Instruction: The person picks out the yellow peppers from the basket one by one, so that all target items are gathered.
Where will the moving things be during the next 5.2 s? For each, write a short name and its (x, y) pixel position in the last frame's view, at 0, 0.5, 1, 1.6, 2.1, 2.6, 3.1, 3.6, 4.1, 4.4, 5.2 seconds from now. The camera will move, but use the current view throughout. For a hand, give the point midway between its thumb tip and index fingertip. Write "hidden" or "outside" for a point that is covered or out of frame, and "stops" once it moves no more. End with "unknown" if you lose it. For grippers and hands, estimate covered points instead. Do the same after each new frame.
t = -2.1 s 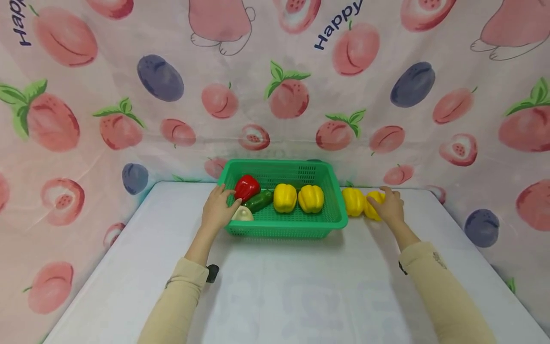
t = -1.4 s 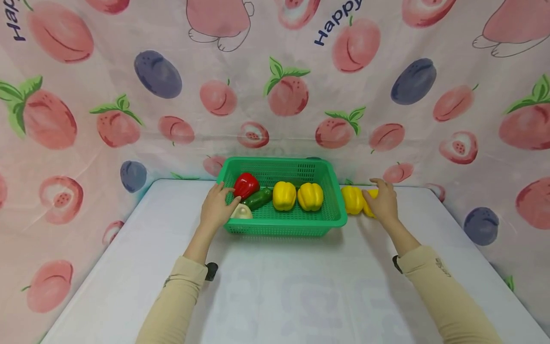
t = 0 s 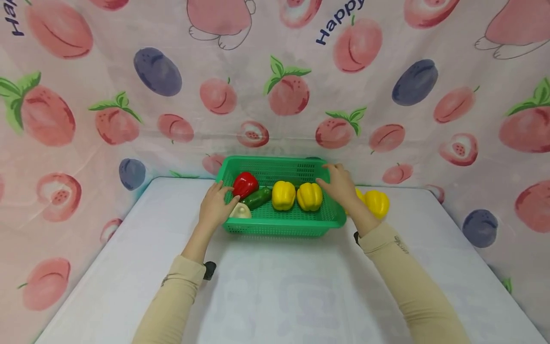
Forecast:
right hand: (321, 173) (308, 171) (294, 174) (279, 176) (273, 172) (272, 183) (271, 193) (275, 197) stops

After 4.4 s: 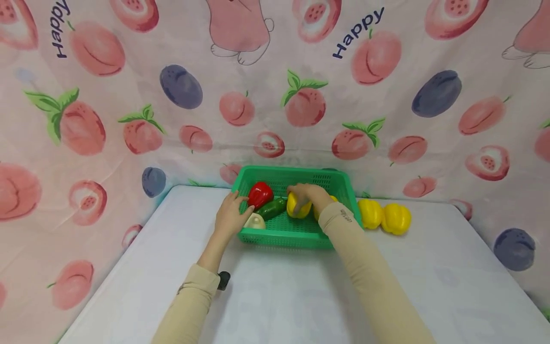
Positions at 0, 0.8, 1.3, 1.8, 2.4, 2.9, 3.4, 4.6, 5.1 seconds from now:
yellow bell pepper: (299, 204) (297, 205) (297, 201) (298, 196) (303, 197) (311, 204) (317, 214) (349, 223) (365, 229)
right hand: (291, 204) (290, 205) (292, 201) (294, 195) (300, 196) (309, 203) (314, 213) (350, 226) (362, 231)

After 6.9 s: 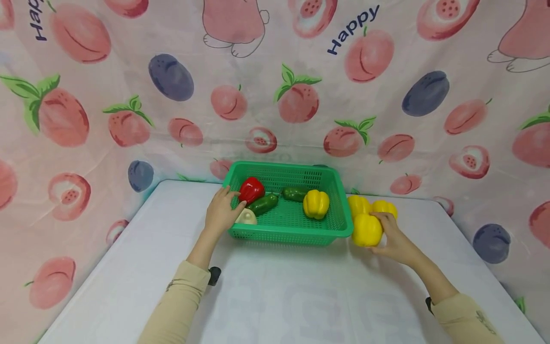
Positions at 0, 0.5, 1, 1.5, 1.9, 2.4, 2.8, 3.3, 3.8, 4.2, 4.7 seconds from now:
right hand: (370, 232) (364, 232) (364, 232) (365, 231) (368, 231) (369, 234) (368, 233) (366, 232) (363, 226) (361, 222) (353, 218)

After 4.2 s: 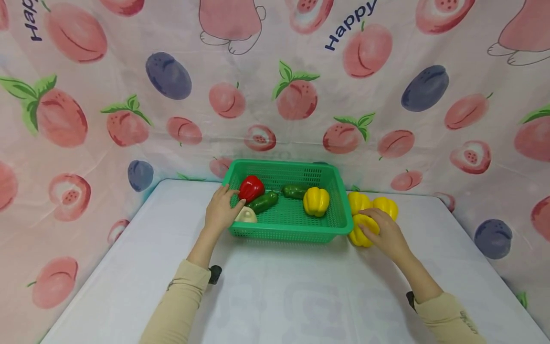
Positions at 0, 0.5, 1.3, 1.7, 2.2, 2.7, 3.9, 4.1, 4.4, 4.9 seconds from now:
right hand: (361, 220) (353, 215) (343, 197) (332, 187) (319, 175) (311, 165) (308, 180) (310, 180) (310, 182) (310, 190)

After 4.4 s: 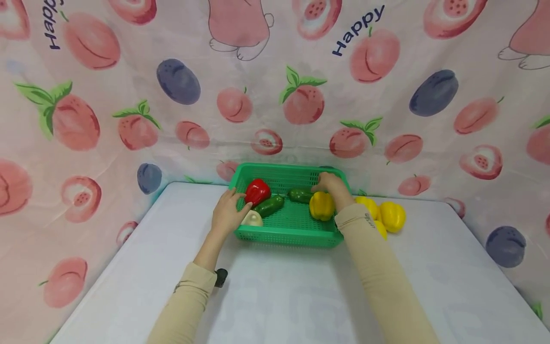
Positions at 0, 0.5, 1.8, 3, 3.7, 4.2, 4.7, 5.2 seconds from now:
yellow bell pepper: (322, 206) (322, 206) (320, 202) (319, 193) (320, 189) (324, 187) (324, 188) (324, 194)

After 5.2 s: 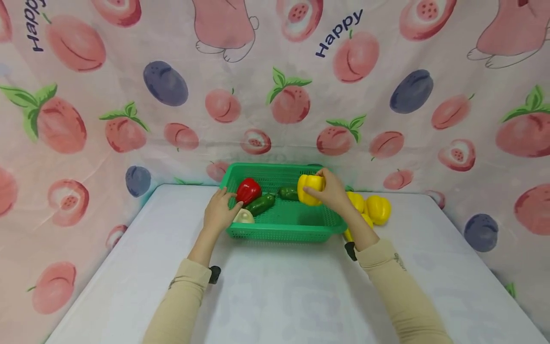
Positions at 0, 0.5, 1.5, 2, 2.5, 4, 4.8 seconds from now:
yellow bell pepper: (311, 190) (314, 198) (333, 203) (352, 203) (369, 211) (391, 230) (387, 234)
right hand: (311, 183) (313, 191) (333, 197) (353, 197) (370, 203) (386, 221) (384, 224)

